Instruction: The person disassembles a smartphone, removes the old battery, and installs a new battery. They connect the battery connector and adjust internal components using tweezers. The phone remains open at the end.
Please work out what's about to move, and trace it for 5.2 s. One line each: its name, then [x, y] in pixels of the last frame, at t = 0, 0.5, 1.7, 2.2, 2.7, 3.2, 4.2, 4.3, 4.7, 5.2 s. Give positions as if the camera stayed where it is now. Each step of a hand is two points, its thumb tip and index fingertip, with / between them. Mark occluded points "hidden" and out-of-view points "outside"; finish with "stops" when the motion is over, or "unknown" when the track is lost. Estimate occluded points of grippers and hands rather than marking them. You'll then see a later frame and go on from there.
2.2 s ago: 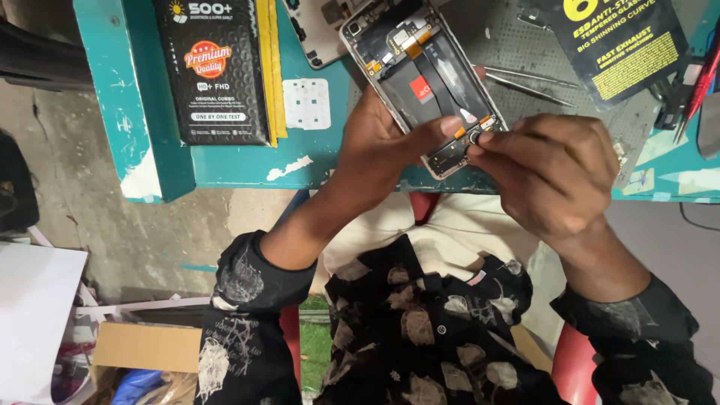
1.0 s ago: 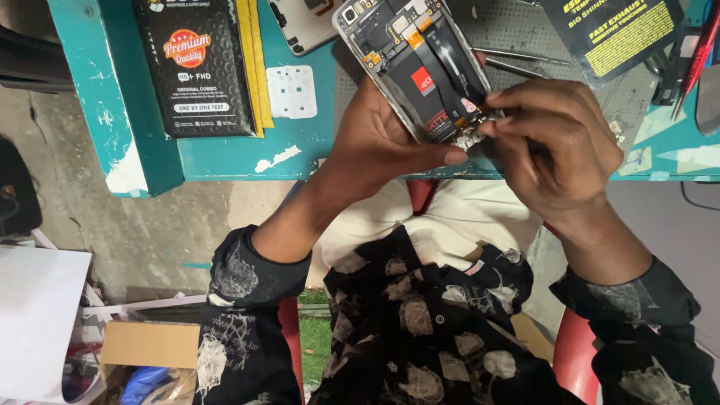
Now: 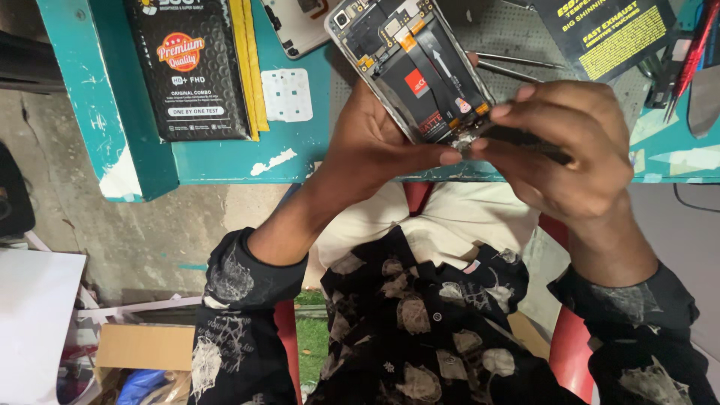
opened smartphone: [414, 73] [416, 73] [411, 75] [410, 74] [409, 77] [410, 80] stops
right hand: [470, 148]/[473, 145] [464, 146]/[475, 142] [461, 157]/[469, 148] [462, 158]/[483, 160] [467, 156]/[469, 163] [460, 157]/[470, 168] [473, 151]/[481, 86] stops

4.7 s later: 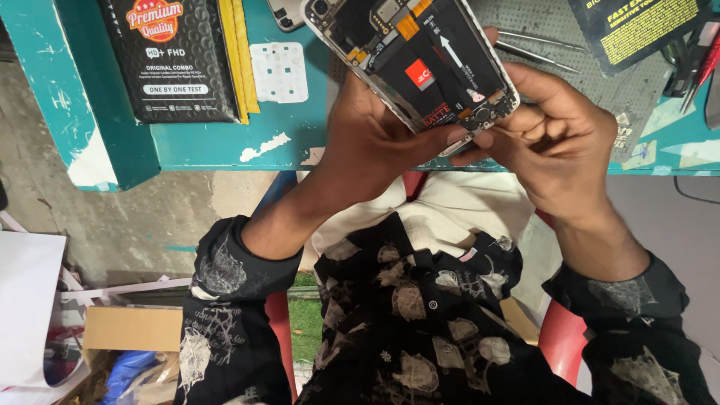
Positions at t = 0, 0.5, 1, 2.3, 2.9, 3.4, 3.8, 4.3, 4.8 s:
opened smartphone: [416, 57] [416, 56] [416, 51] [416, 49] [416, 51] [448, 40] [453, 44] [463, 48] [480, 50]
left hand: [459, 129]/[446, 39] [460, 128]/[446, 34] [460, 128]/[443, 41] [455, 127]/[427, 51] [459, 129]/[428, 39] [448, 144]/[425, 55] [449, 137]/[427, 51] [453, 143]/[439, 58] [452, 149]/[444, 69]
right hand: [485, 128]/[495, 65] [483, 125]/[494, 65] [487, 123]/[495, 60] [477, 119]/[489, 49] [483, 118]/[497, 48] [478, 120]/[512, 62] [475, 124]/[513, 64] [474, 120]/[510, 65] [478, 121]/[521, 66]

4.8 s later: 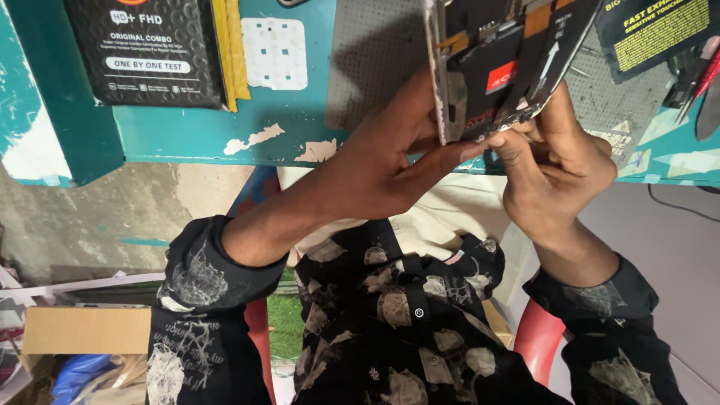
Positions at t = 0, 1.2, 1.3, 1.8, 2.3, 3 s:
opened smartphone: [504, 47] [482, 30] [478, 29] [474, 34] [474, 35] [475, 41]
left hand: [466, 153]/[466, 65] [470, 138]/[461, 30] [474, 135]/[461, 28] [469, 132]/[456, 34] [472, 130]/[450, 22] [473, 133]/[449, 25]
right hand: [490, 124]/[543, 68] [488, 123]/[532, 62] [488, 123]/[534, 62] [491, 119]/[526, 52] [492, 116]/[529, 59] [494, 120]/[527, 58]

